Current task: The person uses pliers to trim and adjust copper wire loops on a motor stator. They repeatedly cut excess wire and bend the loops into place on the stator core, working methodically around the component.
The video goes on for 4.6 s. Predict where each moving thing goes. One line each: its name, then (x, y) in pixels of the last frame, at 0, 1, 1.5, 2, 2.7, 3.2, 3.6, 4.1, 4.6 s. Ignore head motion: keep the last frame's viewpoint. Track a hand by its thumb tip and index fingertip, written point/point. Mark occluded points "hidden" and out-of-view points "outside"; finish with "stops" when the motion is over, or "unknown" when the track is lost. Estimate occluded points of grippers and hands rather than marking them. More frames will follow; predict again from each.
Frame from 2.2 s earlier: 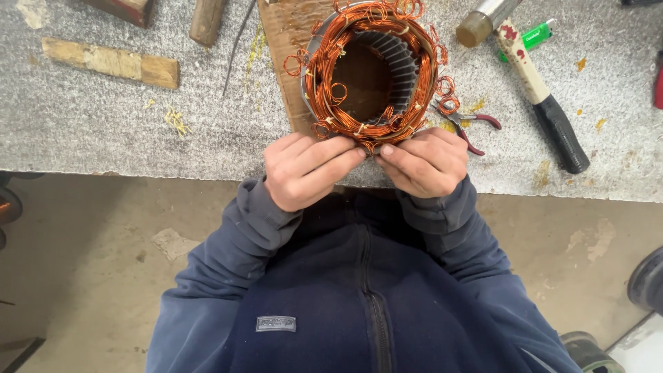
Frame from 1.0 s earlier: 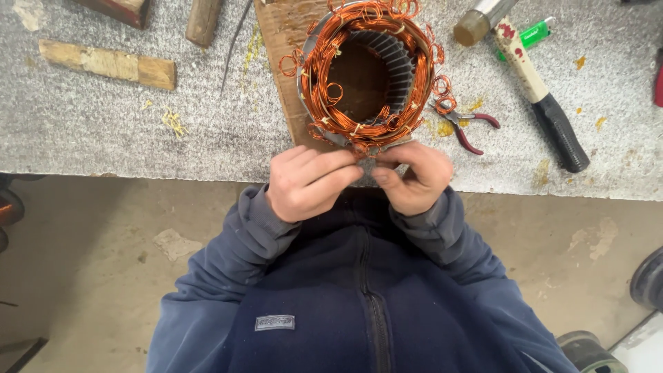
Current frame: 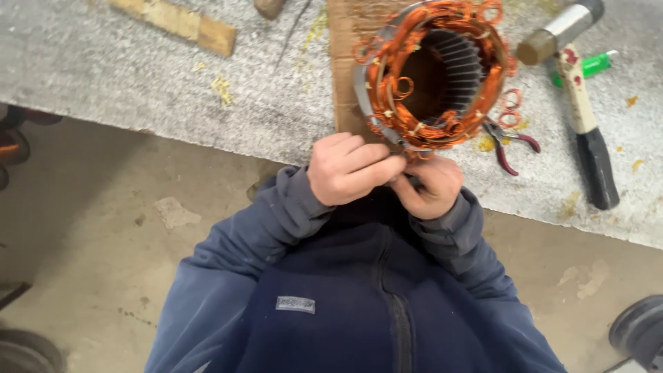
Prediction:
left hand: (385, 172)/(402, 158) (386, 171)/(416, 148) (386, 139)/(367, 105) (370, 125)/(371, 104) (371, 151)/(374, 135) (370, 137)/(372, 123) (352, 134)/(357, 110) (345, 126)/(352, 112) (355, 124)/(356, 110)
right hand: (392, 173)/(400, 168) (390, 166)/(393, 164) (381, 169)/(390, 164) (382, 169)/(388, 165) (384, 164)/(389, 158) (393, 154)/(396, 148) (387, 154)/(389, 150) (373, 164)/(376, 160) (369, 167)/(373, 163)

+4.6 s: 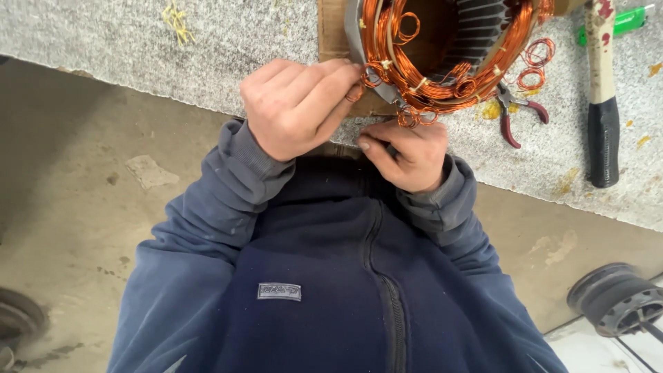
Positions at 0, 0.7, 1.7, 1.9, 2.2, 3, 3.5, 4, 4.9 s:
motor stator with copper windings: (440, 36) (440, 36) (452, 39) (443, 40) (457, 40) stops
left hand: (349, 85)/(352, 67) (314, 49)/outside (310, 104)/(340, 36) (317, 147)/(333, 76) (330, 137)/(347, 127) (386, 163)/(408, 148) (377, 156)/(393, 149) (377, 158)/(393, 150) (409, 135)/(454, 136)
right hand: (363, 138)/(368, 132) (408, 149)/(411, 139) (413, 138)/(485, 61) (417, 136)/(498, 32) (447, 146)/(479, 118) (447, 141)/(422, 138) (422, 136)/(440, 128) (435, 144)/(449, 139) (437, 133)/(450, 125)

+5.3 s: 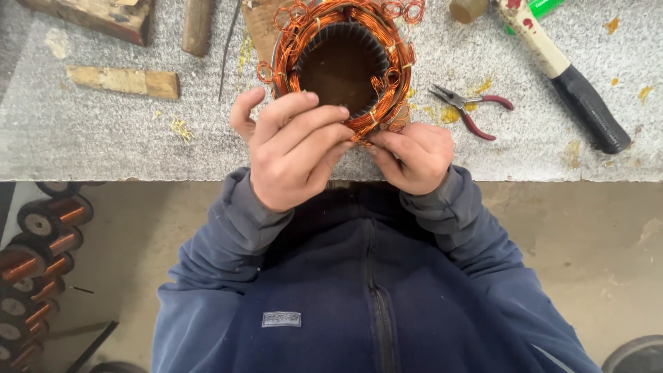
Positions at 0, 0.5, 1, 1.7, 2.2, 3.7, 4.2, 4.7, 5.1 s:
motor stator with copper windings: (340, 66) (348, 67) (365, 65) (347, 63) (347, 63) (347, 63) (347, 63) (322, 59) (314, 54)
small red-handled needle-nose pliers: (466, 105) (466, 105) (466, 105) (445, 107) (408, 164) (378, 141) (374, 136) (372, 124) (362, 121)
left hand: (348, 140)/(344, 130) (285, 136)/(266, 107) (310, 156)/(285, 75) (349, 165)/(351, 151) (353, 152)/(366, 142) (352, 160)/(358, 153) (356, 160)/(356, 141) (310, 131)/(313, 92) (311, 133)/(318, 92)
right hand: (371, 144)/(376, 137) (380, 147)/(390, 140) (364, 172)/(415, 113) (442, 130)/(455, 102) (426, 154)/(410, 154) (379, 163)/(375, 142) (379, 131)/(366, 111) (376, 141)/(369, 130) (360, 134)/(357, 108)

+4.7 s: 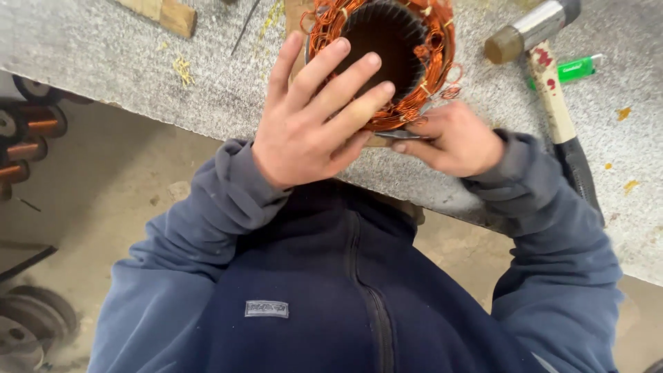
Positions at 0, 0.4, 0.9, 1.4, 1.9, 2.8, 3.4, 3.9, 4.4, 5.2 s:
motor stator with copper windings: (379, 56) (373, 49) (379, 33) (383, 39) stops
small red-handled needle-nose pliers: (406, 135) (397, 129) (357, 201) (342, 176) (365, 168) (347, 163) stops
short piece of pale yellow tie string: hidden hidden (349, 224) (279, 154) (190, 66) (134, 67) stops
left hand: (358, 125)/(382, 88) (351, 127)/(379, 89) (354, 115)/(378, 77) (326, 183)/(327, 172) (173, 74)/(166, 54) (345, 127)/(334, 111) (375, 124)/(365, 124) (342, 116)/(334, 94) (314, 100)/(325, 91) (317, 97)/(318, 80)
right hand: (402, 153)/(398, 140) (386, 141)/(393, 115) (368, 184)/(359, 177) (348, 193)/(339, 172) (369, 178)/(356, 172) (350, 177)/(344, 174) (357, 177)/(353, 169) (349, 179)/(342, 173) stops

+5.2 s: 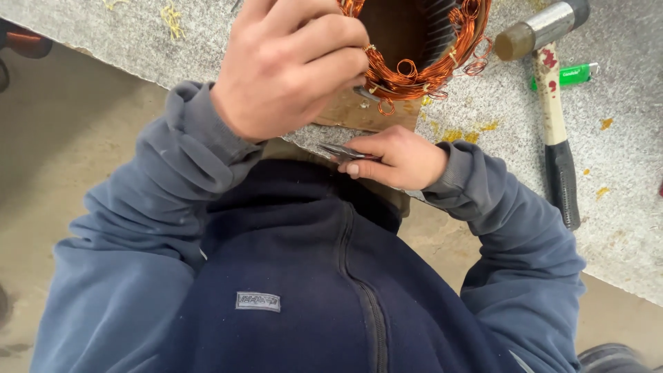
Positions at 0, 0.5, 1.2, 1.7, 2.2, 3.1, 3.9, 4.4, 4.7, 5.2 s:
motor stator with copper windings: (410, 29) (410, 29) (410, 29) (410, 29) (410, 29) (389, 16) (403, 12) stops
small red-handled needle-nose pliers: (352, 155) (355, 152) (365, 151) (361, 151) (372, 119) (367, 112) (327, 203) (340, 174) (371, 158) (457, 118)
short piece of pale yellow tie string: hidden hidden hidden hidden hidden hidden (314, 215) (270, 150) (237, 101) outside
left hand: (340, 80)/(348, 60) (332, 90)/(338, 71) (354, 131)/(357, 125) (352, 124)/(360, 124) (308, 85)/(297, 61) (326, 88)/(337, 56) (345, 106)/(372, 44) (308, 176)/(314, 167) (255, 80)/(255, 68) (144, 10)/outside
right hand: (350, 172)/(341, 163) (354, 165)/(340, 158) (383, 152)/(354, 148) (381, 150)/(351, 149) (372, 129)/(376, 123) (363, 127)/(369, 110) (343, 200)/(339, 188) (337, 189)/(323, 165) (387, 167)/(380, 146) (460, 127)/(463, 92)

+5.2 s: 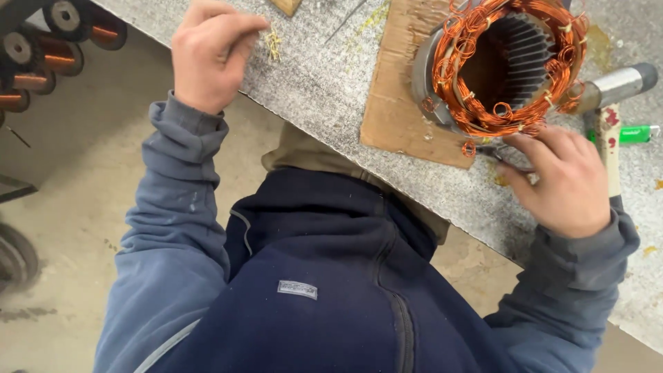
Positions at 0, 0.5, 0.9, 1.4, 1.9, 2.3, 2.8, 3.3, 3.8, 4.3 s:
motor stator with copper windings: (502, 67) (502, 67) (502, 67) (515, 103) (518, 108) (524, 106) (524, 104) (535, 102) stops
small red-handled needle-nose pliers: (510, 157) (572, 180) stops
left hand: (250, 37)/(259, 29) (413, 152)/(421, 142) (434, 155)/(445, 146) (459, 157)/(486, 151) (459, 149)/(474, 144) (458, 151)/(472, 146) (461, 150)/(468, 142) (461, 157)/(471, 149) (456, 155)/(466, 149) (454, 157)/(465, 152)
right hand: (505, 167)/(512, 136) (464, 157)/(481, 151) (457, 167)/(471, 170) (473, 169)/(484, 166) (473, 170)/(485, 169) (480, 166)/(490, 165) (470, 164)/(488, 163) (485, 163)/(486, 150) (481, 165)/(484, 153) (475, 167)/(473, 155)

